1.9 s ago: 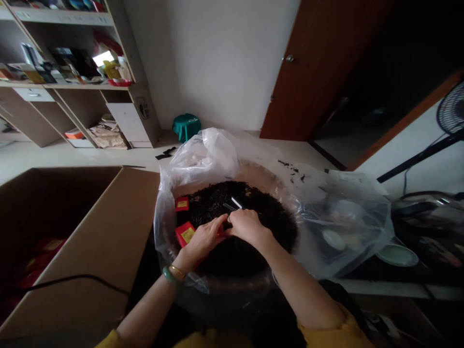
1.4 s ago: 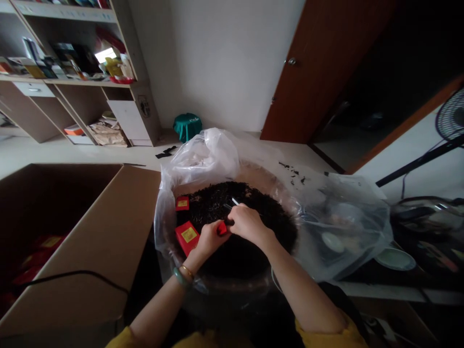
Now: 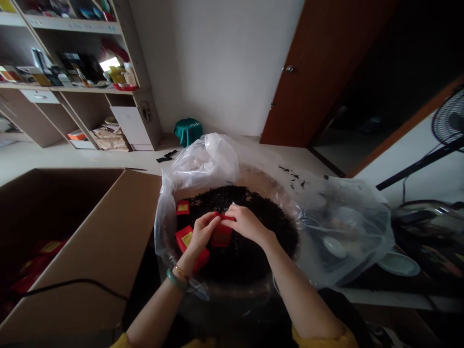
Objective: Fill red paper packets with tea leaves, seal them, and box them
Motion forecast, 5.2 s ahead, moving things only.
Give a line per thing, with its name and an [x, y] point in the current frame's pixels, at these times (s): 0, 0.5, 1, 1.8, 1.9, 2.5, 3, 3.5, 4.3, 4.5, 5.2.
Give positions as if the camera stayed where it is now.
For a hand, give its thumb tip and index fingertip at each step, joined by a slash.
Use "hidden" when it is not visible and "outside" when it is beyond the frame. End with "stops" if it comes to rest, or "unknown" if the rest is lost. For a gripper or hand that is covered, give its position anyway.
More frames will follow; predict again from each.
black handheld heat sealer with white cord: [241, 212] [241, 212] [241, 212] [239, 213] [238, 212] [227, 218] [226, 217] [226, 218] [237, 213] stops
left hand: [221, 217]/[222, 217] [221, 216]/[223, 222] [221, 215]/[222, 221] [231, 227]/[227, 225] [230, 226]/[226, 224] [233, 230]/[228, 230] [231, 227]/[228, 230] [231, 227]/[228, 229] [220, 214]/[218, 225] [220, 214]/[217, 228] [222, 224]/[222, 223]
right hand: [222, 222]/[225, 225] [223, 222]/[232, 232] [225, 217]/[228, 219] [237, 220]/[242, 214] [238, 218]/[242, 211] [227, 225]/[223, 215] [227, 224]/[225, 214] [227, 225]/[224, 215] [232, 213]/[232, 210] [222, 216]/[224, 222] [226, 213]/[224, 217]

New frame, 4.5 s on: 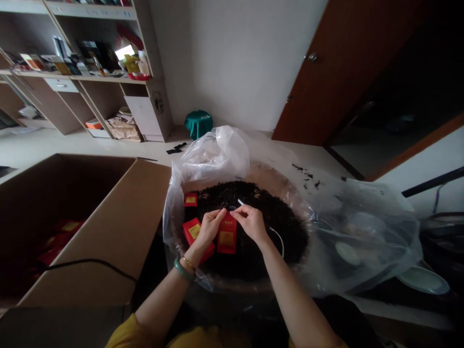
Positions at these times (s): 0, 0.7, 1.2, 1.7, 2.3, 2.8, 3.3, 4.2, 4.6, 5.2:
red paper tea packet with gold label: [228, 234] [226, 232] [220, 225] [220, 227] [219, 229] [219, 229] [196, 191] stops
red paper tea packet with gold label: [196, 235] [196, 235] [196, 235] [196, 235] [196, 235] [196, 235] [200, 244] [226, 231] [230, 230] [229, 235]
left hand: [229, 209]/[224, 223] [230, 219]/[229, 218] [226, 215]/[224, 213] [229, 216]/[227, 215] [230, 215]/[227, 213] [220, 203]/[220, 205] [202, 202]/[199, 195] [229, 223]/[229, 225] stops
right hand: [230, 211]/[232, 217] [235, 208]/[232, 212] [246, 212]/[247, 204] [241, 216]/[237, 211] [245, 212]/[243, 205] [233, 211]/[229, 212] [202, 251]/[207, 237] [239, 220]/[236, 210] [242, 216]/[240, 210] [243, 223]/[243, 228]

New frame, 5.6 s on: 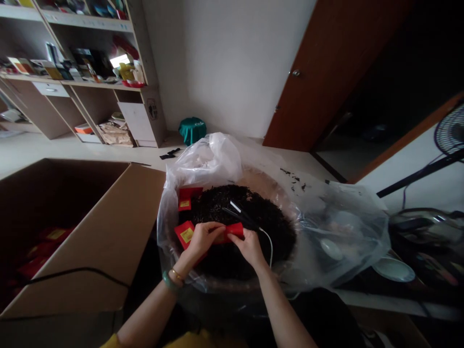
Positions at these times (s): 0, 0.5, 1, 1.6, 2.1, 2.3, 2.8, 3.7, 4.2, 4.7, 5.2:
red paper tea packet with gold label: [228, 232] [224, 230] [224, 227] [215, 225] [207, 217] [206, 216] [208, 216] [213, 215] [214, 217] stops
left hand: [223, 226]/[224, 225] [214, 219]/[218, 218] [220, 230]/[216, 212] [219, 230]/[218, 216] [214, 223]/[208, 209] [212, 223]/[207, 209] [212, 223]/[207, 209] [220, 222]/[214, 209] [220, 222]/[215, 209] [217, 225]/[216, 211] [220, 226]/[217, 212]
right hand: [229, 232]/[228, 231] [235, 224]/[224, 225] [239, 222]/[223, 226] [241, 210]/[219, 226] [222, 240]/[220, 217] [223, 239]/[219, 217] [228, 221]/[226, 212] [224, 212]/[217, 206] [222, 210]/[214, 205] [218, 226]/[218, 224] [221, 221]/[221, 227]

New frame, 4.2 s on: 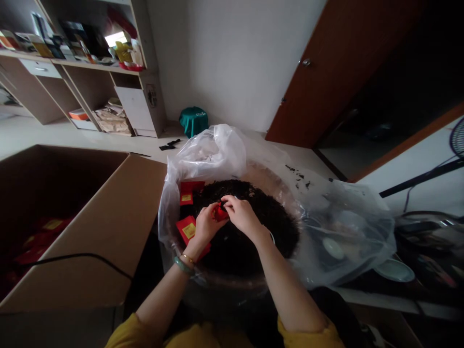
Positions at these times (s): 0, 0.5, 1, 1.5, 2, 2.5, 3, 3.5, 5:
red paper tea packet with gold label: [219, 214] [220, 215] [220, 215] [219, 216] [224, 220] [216, 214] [214, 213] [224, 223] [229, 225]
left hand: [223, 218]/[218, 204] [220, 221]/[220, 207] [223, 222]/[220, 208] [223, 219]/[221, 205] [227, 225]/[228, 208] [222, 219]/[218, 200] [220, 217]/[214, 199] [223, 209]/[225, 213] [234, 243]/[228, 219]
right hand: [227, 207]/[218, 201] [222, 223]/[221, 221] [225, 218]/[225, 224] [224, 213]/[219, 204] [229, 215]/[224, 214] [233, 208]/[228, 202] [228, 211]/[228, 207] [229, 207]/[230, 214] [240, 224]/[238, 227]

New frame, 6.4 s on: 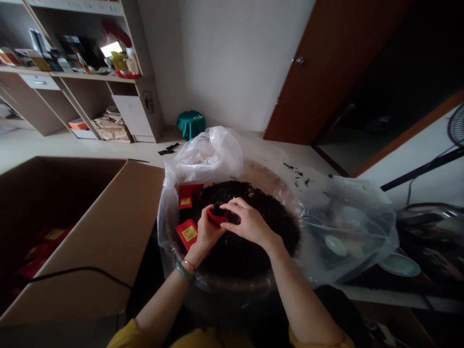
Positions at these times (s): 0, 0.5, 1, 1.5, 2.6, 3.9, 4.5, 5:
red paper tea packet with gold label: [217, 219] [225, 226] [227, 231] [226, 233] [225, 232] [223, 234] [220, 231] [227, 234]
black handheld heat sealer with white cord: [241, 207] [241, 207] [241, 207] [241, 207] [236, 212] [236, 214] [247, 204] [244, 214]
left hand: [226, 222]/[214, 206] [230, 220]/[227, 212] [227, 214]/[224, 212] [237, 227]/[234, 222] [238, 225]/[233, 223] [236, 223]/[231, 220] [228, 214]/[224, 215] [225, 210]/[224, 220]
right hand: [223, 223]/[220, 209] [229, 216]/[229, 221] [229, 211]/[232, 214] [227, 213]/[227, 216] [236, 220]/[232, 211] [237, 222]/[233, 212] [244, 212]/[244, 201] [225, 211]/[225, 214]

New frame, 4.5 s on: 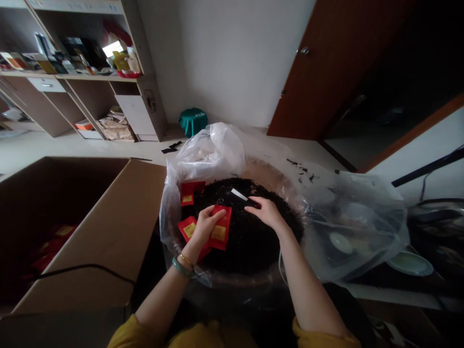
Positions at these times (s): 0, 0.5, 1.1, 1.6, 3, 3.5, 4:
red paper tea packet with gold label: [220, 228] [226, 231] [206, 191] [198, 192] stops
red paper tea packet with gold label: [191, 233] [191, 233] [191, 233] [190, 242] [203, 225] [211, 230] [223, 232]
black handheld heat sealer with white cord: [247, 201] [243, 211] stops
left hand: [227, 211]/[224, 213] [224, 208]/[223, 217] [190, 193]/[192, 199] [201, 201]/[197, 195] [202, 235]/[206, 234] [217, 229]/[217, 214] [227, 221]/[225, 228]
right hand: [245, 209]/[244, 199] [224, 209]/[225, 211] [235, 201]/[230, 197] [200, 249]/[203, 238] [230, 219]/[228, 219] [238, 215]/[232, 212] [237, 216]/[235, 210]

